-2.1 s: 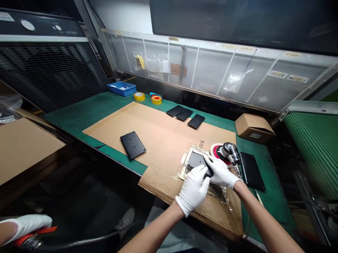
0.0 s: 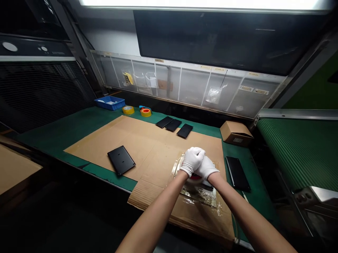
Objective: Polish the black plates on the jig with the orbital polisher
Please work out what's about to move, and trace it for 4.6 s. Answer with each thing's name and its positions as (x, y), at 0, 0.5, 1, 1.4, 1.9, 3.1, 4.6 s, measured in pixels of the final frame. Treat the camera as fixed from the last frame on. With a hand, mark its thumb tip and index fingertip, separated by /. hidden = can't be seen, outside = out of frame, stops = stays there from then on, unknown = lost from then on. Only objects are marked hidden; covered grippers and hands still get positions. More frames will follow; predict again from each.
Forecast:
orbital polisher with red and white pad: (196, 173) (195, 161) (190, 162) (184, 167) (186, 167) (203, 167) (201, 171)
left hand: (202, 151)/(205, 154) (173, 149)/(178, 148) (161, 166)/(163, 166) stops

